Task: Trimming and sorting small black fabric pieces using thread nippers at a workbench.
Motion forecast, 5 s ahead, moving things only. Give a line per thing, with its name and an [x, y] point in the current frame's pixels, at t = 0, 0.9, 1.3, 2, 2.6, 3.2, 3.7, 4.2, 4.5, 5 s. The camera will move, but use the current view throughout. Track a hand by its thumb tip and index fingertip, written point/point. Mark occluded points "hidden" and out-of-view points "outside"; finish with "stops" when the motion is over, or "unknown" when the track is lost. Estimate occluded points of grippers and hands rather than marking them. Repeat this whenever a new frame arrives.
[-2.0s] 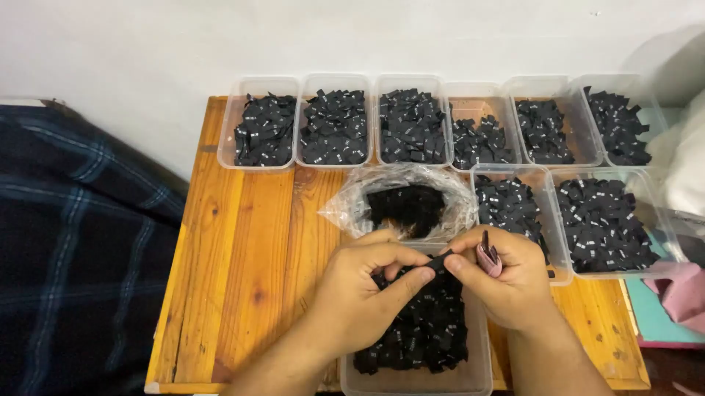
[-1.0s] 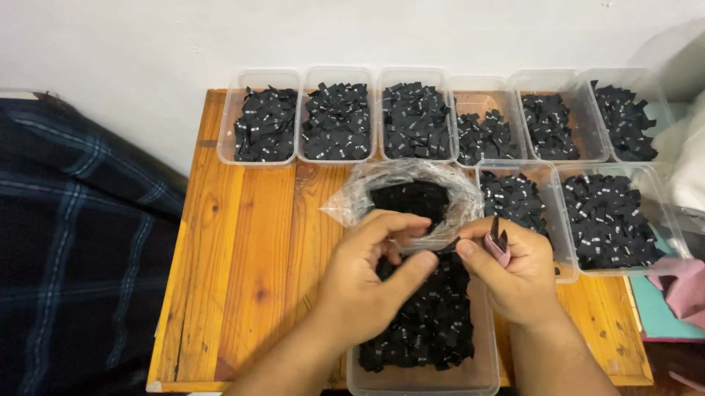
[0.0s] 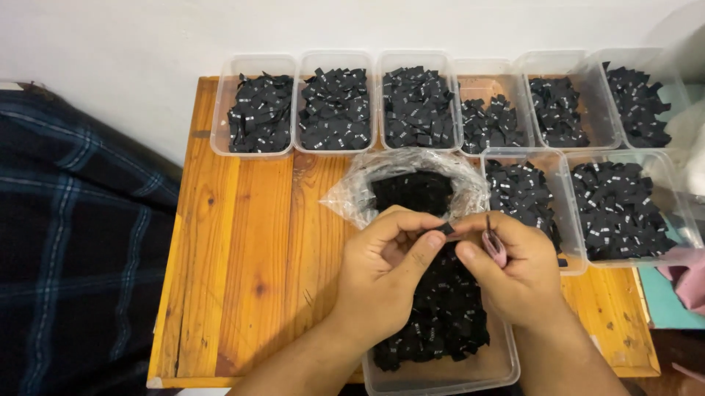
pink-handled thread nippers: [493, 243] [457, 244] [458, 244] [459, 242] [458, 245] [458, 245] [460, 243] [489, 246] [478, 249] [489, 247]
small black fabric label: [444, 229] [423, 226] [424, 227] [423, 226] [430, 234] [430, 235] [432, 235] [448, 249] [441, 236] [446, 249]
left hand: [438, 236]/[443, 225] [420, 231]/[425, 227] [422, 232]/[427, 226] [422, 233]/[425, 227] [428, 239]/[431, 230] [430, 241]/[432, 230] [430, 240]/[434, 233] [450, 255]/[441, 211] [438, 249]/[426, 204] [444, 256]/[436, 212]
right hand: [463, 246]/[456, 231] [451, 253]/[441, 234] [453, 251]/[438, 231] [456, 245]/[438, 233] [452, 251]/[436, 233] [453, 251]/[438, 233] [457, 247]/[442, 232] [457, 244]/[455, 241] [448, 249]/[456, 256] [454, 251]/[456, 247]

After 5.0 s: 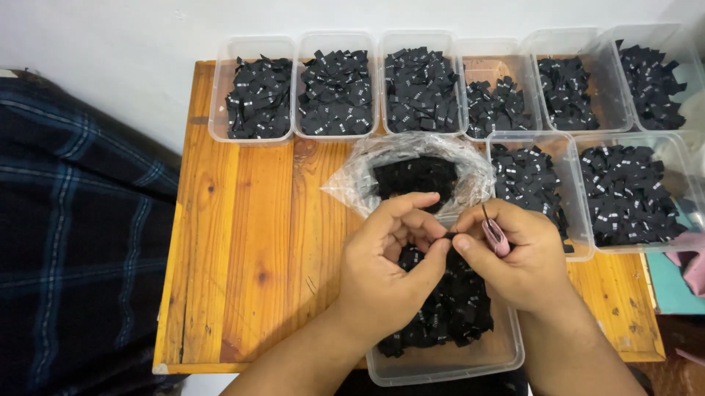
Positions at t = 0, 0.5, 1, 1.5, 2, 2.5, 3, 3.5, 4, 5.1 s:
pink-handled thread nippers: [493, 233] [495, 235] [500, 235] [502, 232] [474, 232] [466, 238] [464, 240] [463, 241] [465, 239] [461, 231]
small black fabric label: [449, 235] [453, 238] [459, 252] [458, 236] [429, 218] [433, 222] [435, 226] [434, 227] [434, 228] [430, 221]
left hand: [447, 243]/[439, 198] [451, 247]/[443, 199] [458, 256]/[452, 200] [453, 243]/[454, 230] [424, 224]/[430, 217] [429, 224]/[430, 219] [430, 226]/[430, 224] [429, 227]/[431, 224] [436, 232]/[433, 223] [430, 222]/[429, 214]
right hand: [457, 238]/[459, 234] [459, 240]/[462, 241] [469, 246]/[467, 248] [468, 238]/[467, 234] [465, 239]/[441, 222] [455, 242]/[437, 228] [454, 247]/[442, 233] [453, 243]/[440, 234] stops

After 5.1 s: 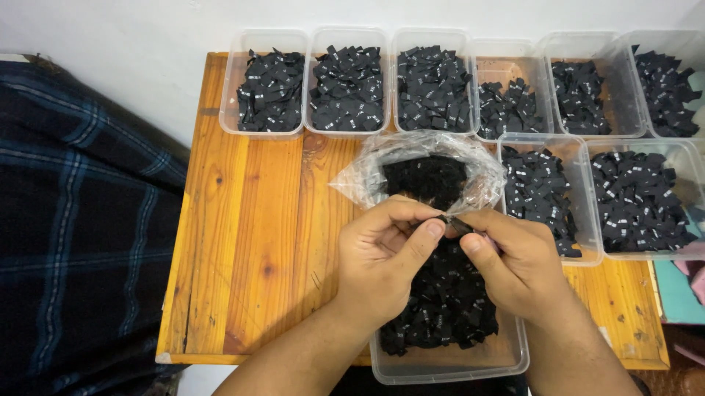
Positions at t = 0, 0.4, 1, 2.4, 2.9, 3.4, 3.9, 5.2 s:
left hand: [443, 220]/[443, 212] [446, 223]/[443, 214] [446, 227]/[445, 222] [447, 229]/[447, 222] [442, 227]/[443, 217] [449, 229]/[447, 222] [450, 232]/[450, 225] [436, 223]/[442, 216]
right hand: [466, 228]/[446, 232] [466, 230]/[449, 235] [467, 237]/[453, 229] [468, 236]/[448, 227] [471, 235]/[454, 226] [468, 235]/[449, 228] [468, 238]/[447, 227] [464, 238]/[458, 217]

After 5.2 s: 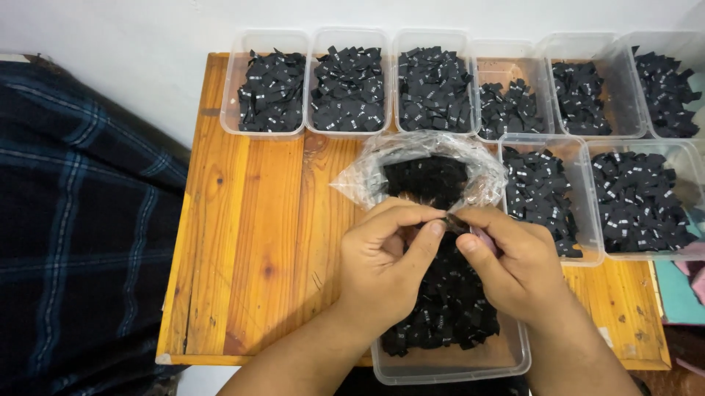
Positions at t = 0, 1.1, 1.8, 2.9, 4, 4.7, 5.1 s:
pink-handled thread nippers: [473, 232] [478, 230] [471, 218] [513, 219] [676, 196] [686, 222] [590, 249]
small black fabric label: [445, 220] [451, 219] [413, 200] hidden hidden hidden hidden
left hand: [438, 223]/[444, 216] [443, 224]/[447, 215] [408, 209]/[418, 190] [446, 228]/[456, 206] outside outside [425, 250]/[436, 246]
right hand: [465, 238]/[459, 217] [465, 230]/[456, 219] [459, 227]/[453, 191] [483, 215]/[484, 228] [582, 230]/[562, 240] [639, 209]/[610, 197] [560, 256]/[538, 238]

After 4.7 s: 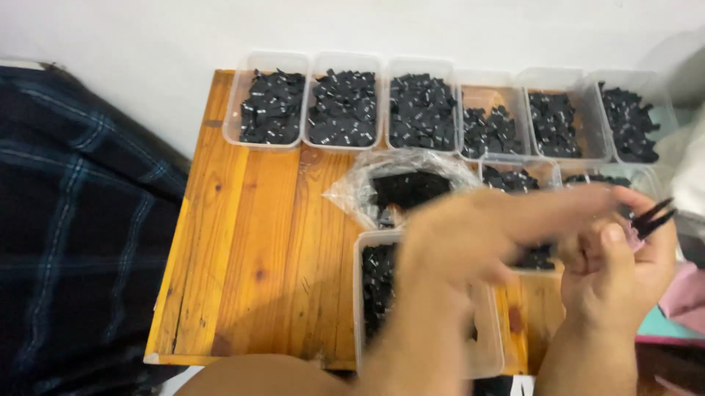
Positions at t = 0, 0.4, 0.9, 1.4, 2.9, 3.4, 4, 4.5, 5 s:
pink-handled thread nippers: [636, 230] [554, 253] [498, 279] [504, 251] [490, 210] [492, 214] [495, 214] [475, 207] [455, 211]
small black fabric label: hidden hidden hidden [425, 257] [435, 183] [447, 198] [448, 201] [436, 178] [434, 178]
left hand: outside [408, 249]/[418, 246] [391, 269]/[389, 277] [430, 258]/[421, 258] [440, 190]/[431, 164] [442, 195]/[439, 156] [443, 192]/[448, 183] [429, 179]/[439, 174] [429, 178]/[435, 180]
right hand: [597, 218]/[574, 208] [528, 258]/[510, 242] [481, 281]/[462, 262] [485, 252]/[468, 230] [456, 204]/[450, 202] [457, 209]/[454, 207] [458, 212]/[456, 211] [466, 208]/[445, 201] [454, 212]/[441, 211]

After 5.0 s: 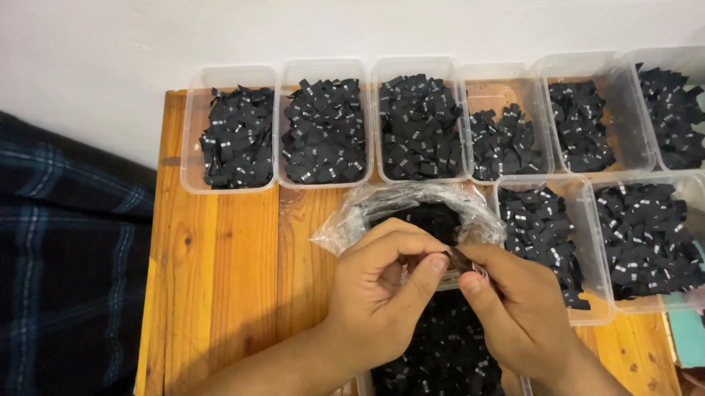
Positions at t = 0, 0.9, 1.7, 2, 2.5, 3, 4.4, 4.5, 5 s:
pink-handled thread nippers: [471, 267] [472, 270] [488, 253] [506, 269] [522, 277] [537, 260] [538, 259] [537, 259] [532, 261]
small black fabric label: [446, 255] [451, 263] [453, 245] [462, 234] hidden hidden hidden hidden hidden
left hand: [440, 257]/[447, 256] [446, 265]/[454, 265] [423, 252]/[451, 246] [434, 261]/[465, 246] [391, 228]/[408, 215] [213, 161]/[229, 152] [414, 346]/[416, 364] [420, 347]/[424, 359] [456, 323]/[468, 287]
right hand: [472, 275]/[453, 262] [469, 278]/[450, 271] [493, 261]/[457, 254] [478, 270]/[473, 263] [480, 265]/[475, 254] [494, 242]/[489, 241] [497, 241]/[491, 240] [497, 241]/[490, 239] [491, 254]/[483, 248]

